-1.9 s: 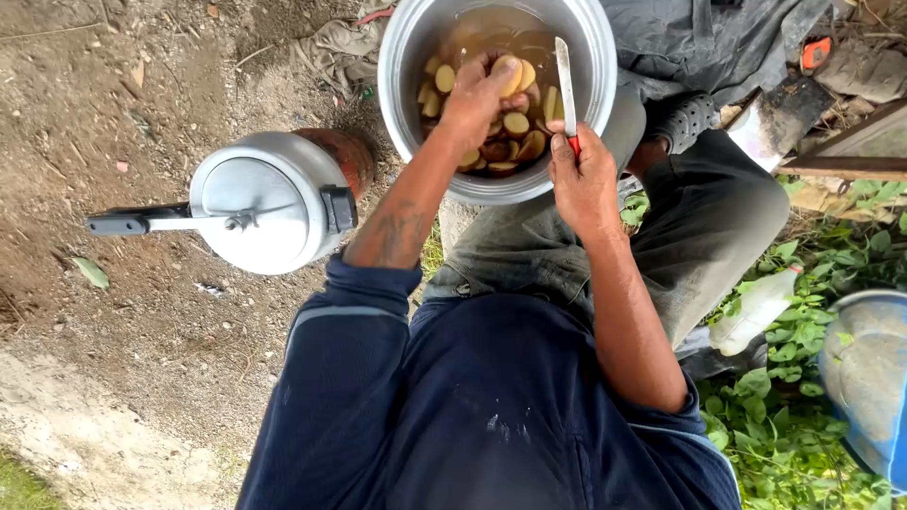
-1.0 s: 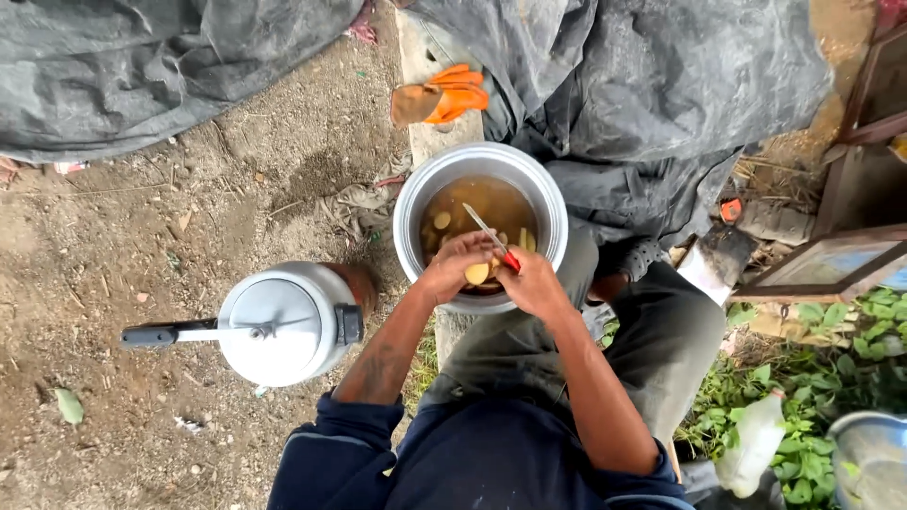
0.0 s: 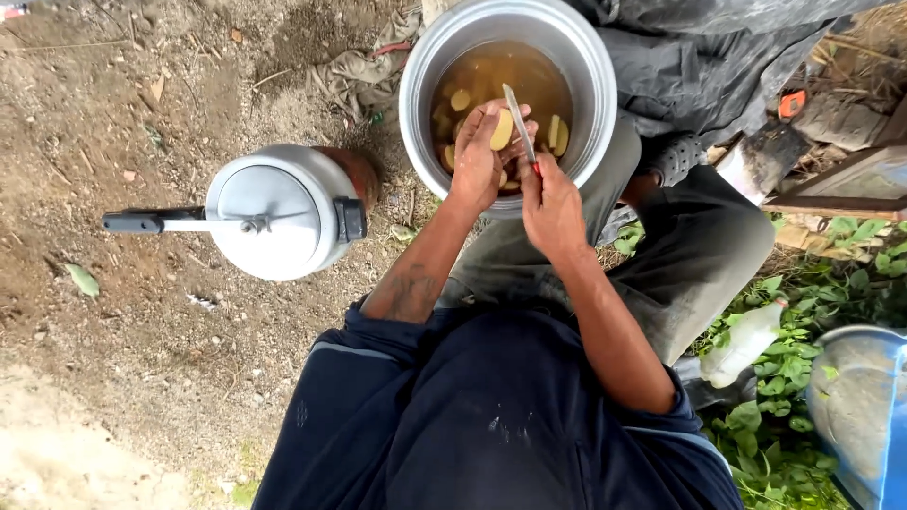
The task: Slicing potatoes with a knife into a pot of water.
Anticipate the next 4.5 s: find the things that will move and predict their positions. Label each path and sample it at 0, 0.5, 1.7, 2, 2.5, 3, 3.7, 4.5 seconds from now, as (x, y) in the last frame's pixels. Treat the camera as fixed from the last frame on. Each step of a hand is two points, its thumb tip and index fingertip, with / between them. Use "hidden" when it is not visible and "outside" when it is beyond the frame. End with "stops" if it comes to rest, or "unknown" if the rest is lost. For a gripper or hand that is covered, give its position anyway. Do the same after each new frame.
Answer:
red-handled knife: (524, 137) (526, 135) (537, 131) (528, 125) (520, 140) (516, 142) (511, 146) (544, 109)
left hand: (492, 109)/(508, 104) (507, 117)/(499, 88) (493, 98)/(517, 100) (470, 93)/(506, 91) (495, 96)/(521, 94) (487, 97)/(512, 100) (477, 93)/(514, 97) (507, 96)/(490, 68)
right hand: (526, 167)/(528, 165) (528, 167)/(531, 165) (540, 163)/(549, 149) (534, 161)/(544, 164) (522, 165)/(530, 169) (525, 169)/(531, 151) (516, 168)/(522, 166) (550, 144)/(556, 140)

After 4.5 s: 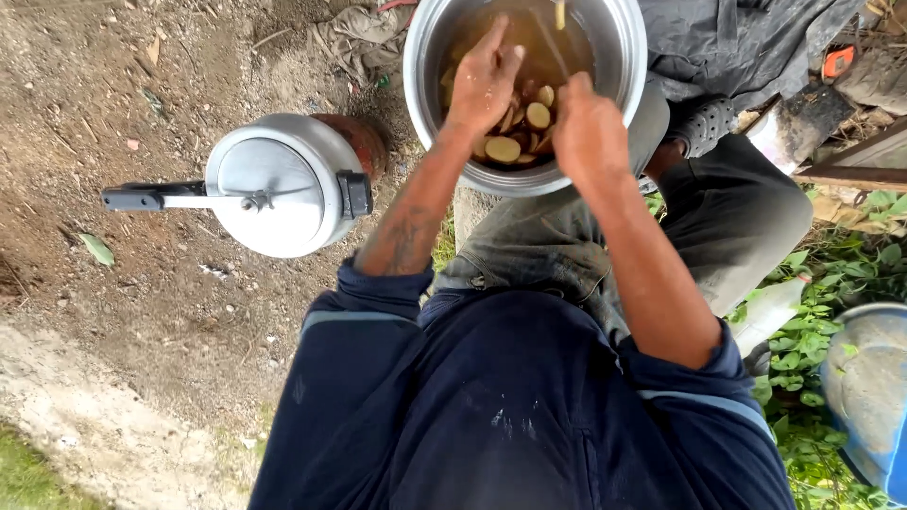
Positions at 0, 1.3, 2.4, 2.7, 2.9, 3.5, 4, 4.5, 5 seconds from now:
red-handled knife: (560, 64) (553, 88) (558, 82) (549, 81) (548, 90) (555, 84) (536, 90) (530, 93) (542, 81)
oval potato slice: hidden (543, 58) (536, 72) (524, 68) (531, 69) (514, 74) (520, 67) stops
left hand: (519, 50)/(501, 19) (531, 27)/(545, 24) (520, 42)/(538, 43) (499, 29)/(533, 30) (516, 30)/(542, 29) (492, 38)/(515, 32) (498, 25)/(529, 19) (495, 29)/(518, 18) (497, 23)/(520, 23)
right hand: (565, 104)/(572, 100) (553, 108)/(564, 116) (562, 113)/(572, 106) (553, 109)/(564, 114) (549, 113)/(557, 121) (558, 106)/(566, 100) (540, 114)/(546, 112) (534, 122)/(544, 113) (545, 107)/(552, 103)

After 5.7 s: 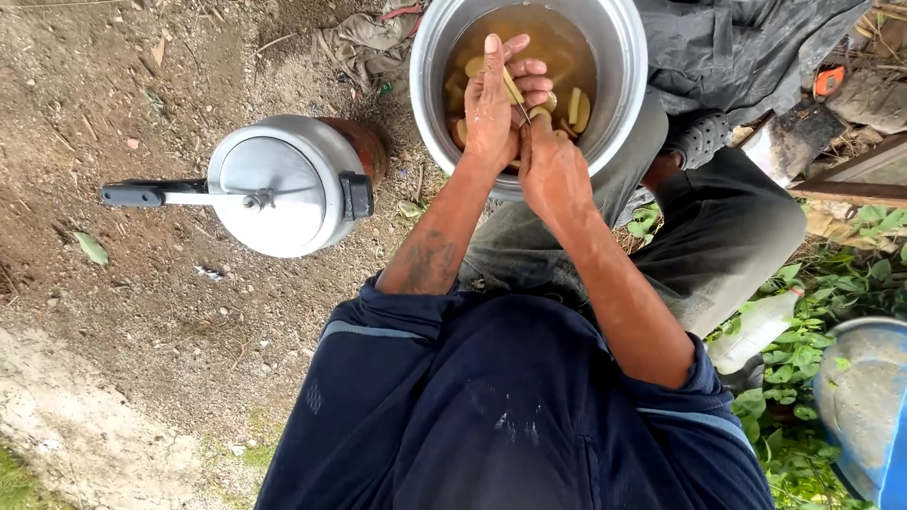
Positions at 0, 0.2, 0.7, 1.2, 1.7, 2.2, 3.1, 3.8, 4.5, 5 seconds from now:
red-handled knife: (523, 112) (522, 115) (518, 108) (522, 89) (523, 110) (525, 113) (569, 74) (549, 87) (533, 108) (531, 109)
small thick potato slice: hidden hidden hidden hidden hidden hidden hidden (517, 77) (525, 94) (527, 91)
left hand: (489, 44)/(527, 39) (489, 49)/(524, 47) (485, 45)/(514, 30) (497, 48)/(516, 29) (479, 40)/(524, 31) (480, 45)/(517, 40) (506, 86)/(503, 88) (501, 51)/(533, 59) (506, 67)/(530, 83) (513, 66)/(535, 74)
right hand: (524, 133)/(534, 134) (528, 138)/(536, 134) (522, 132)/(530, 130) (526, 120)/(528, 121) (529, 130)/(539, 131) (526, 143)/(533, 131) (577, 98)/(587, 94) (552, 122)/(554, 108) (534, 136)/(551, 101) (531, 142)/(549, 105)

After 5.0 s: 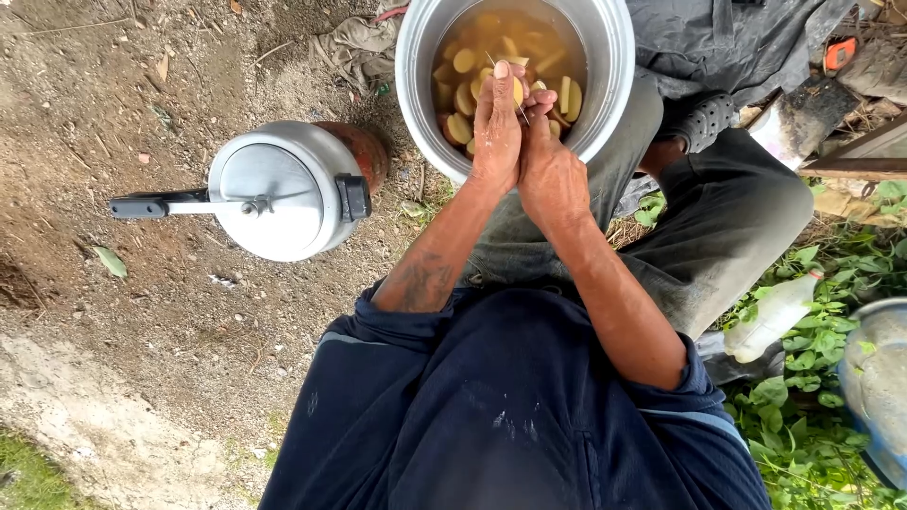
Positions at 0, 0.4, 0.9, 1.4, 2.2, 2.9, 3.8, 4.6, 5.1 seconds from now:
red-handled knife: (522, 111) (520, 113) (524, 100) (552, 99) (529, 125) (513, 145) hidden (485, 46) (473, 48)
small thick potato slice: (516, 92) (515, 92) (518, 107) (517, 106) (518, 107) (509, 132) hidden (474, 46) (462, 34)
left hand: (499, 68)/(523, 75) (497, 71)/(525, 84) (509, 84)/(534, 82) (516, 86)/(519, 76) (504, 91)/(516, 94) (500, 113)/(506, 103) (510, 163)/(512, 146) (458, 38)/(476, 27) (444, 15)/(465, 17)
right hand: (522, 144)/(539, 105) (520, 147)/(539, 110) (531, 120)/(528, 132) (551, 132)/(549, 145) (526, 148)/(535, 143) (506, 176)/(526, 151) (511, 172)/(510, 155) (496, 80)/(506, 77) (481, 77)/(492, 80)

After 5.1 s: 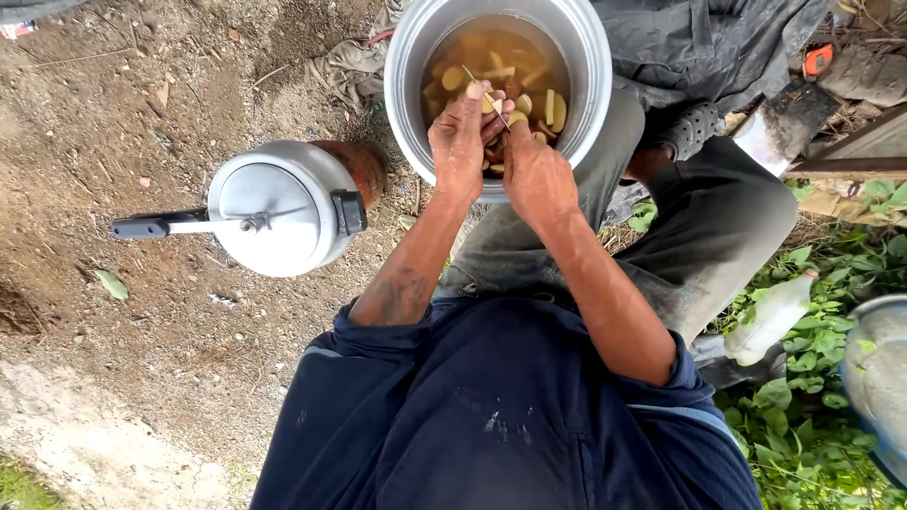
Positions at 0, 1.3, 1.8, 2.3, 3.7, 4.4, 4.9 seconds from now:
red-handled knife: (500, 116) (495, 105) (501, 117) (500, 117) (530, 113) (509, 129) (509, 130)
left hand: (475, 90)/(493, 88) (494, 112)/(494, 89) (469, 85)/(499, 78) (485, 86)/(504, 85) (490, 137)/(488, 134) (486, 98)/(513, 101) (484, 99)/(510, 98)
right hand: (508, 141)/(518, 143) (515, 142)/(519, 124) (510, 141)/(518, 135) (503, 150)/(515, 138) (530, 143)/(526, 114) (516, 152)/(524, 148) (513, 158)/(517, 143)

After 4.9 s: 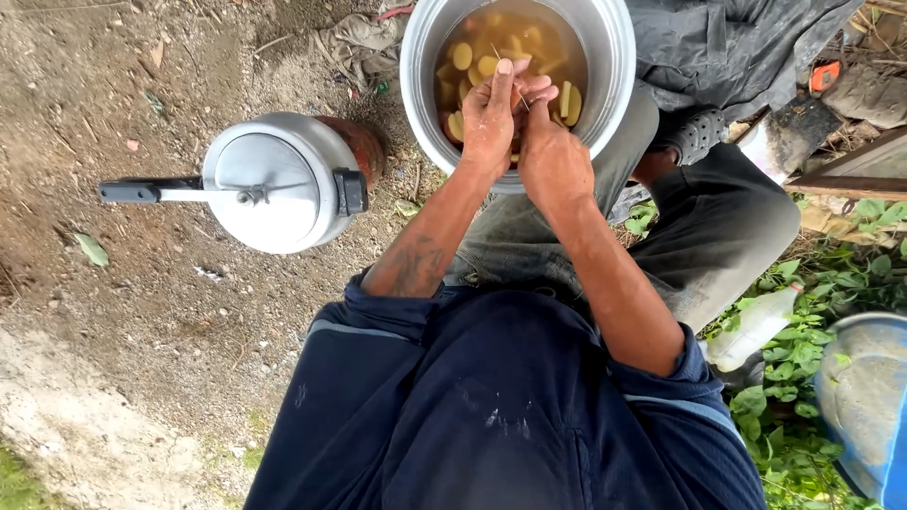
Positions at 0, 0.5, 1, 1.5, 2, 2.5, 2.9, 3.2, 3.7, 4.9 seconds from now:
red-handled knife: (526, 103) (521, 111) (523, 110) hidden hidden hidden (512, 104) (516, 81) (508, 98) hidden
red-skinned potato piece: (514, 96) (507, 95) (512, 94) (514, 95) (512, 105) (510, 115) (508, 122) (508, 101) (498, 90) hidden
left hand: (501, 67)/(528, 69) (479, 52)/(515, 52) (498, 57)/(525, 55) (480, 62)/(512, 62) (487, 77)/(501, 97) (495, 77)/(508, 91) (504, 95)/(519, 96) (497, 86)/(502, 80) (462, 57)/(506, 65) (479, 80)/(493, 74)
right hand: (527, 133)/(532, 118) (528, 129)/(537, 130) (529, 131)/(535, 120) (518, 139)/(527, 110) (518, 138)/(521, 121) (526, 135)/(526, 121) (518, 124)/(516, 131) (527, 117)/(534, 117) (517, 124)/(523, 120) (510, 142)/(515, 104)

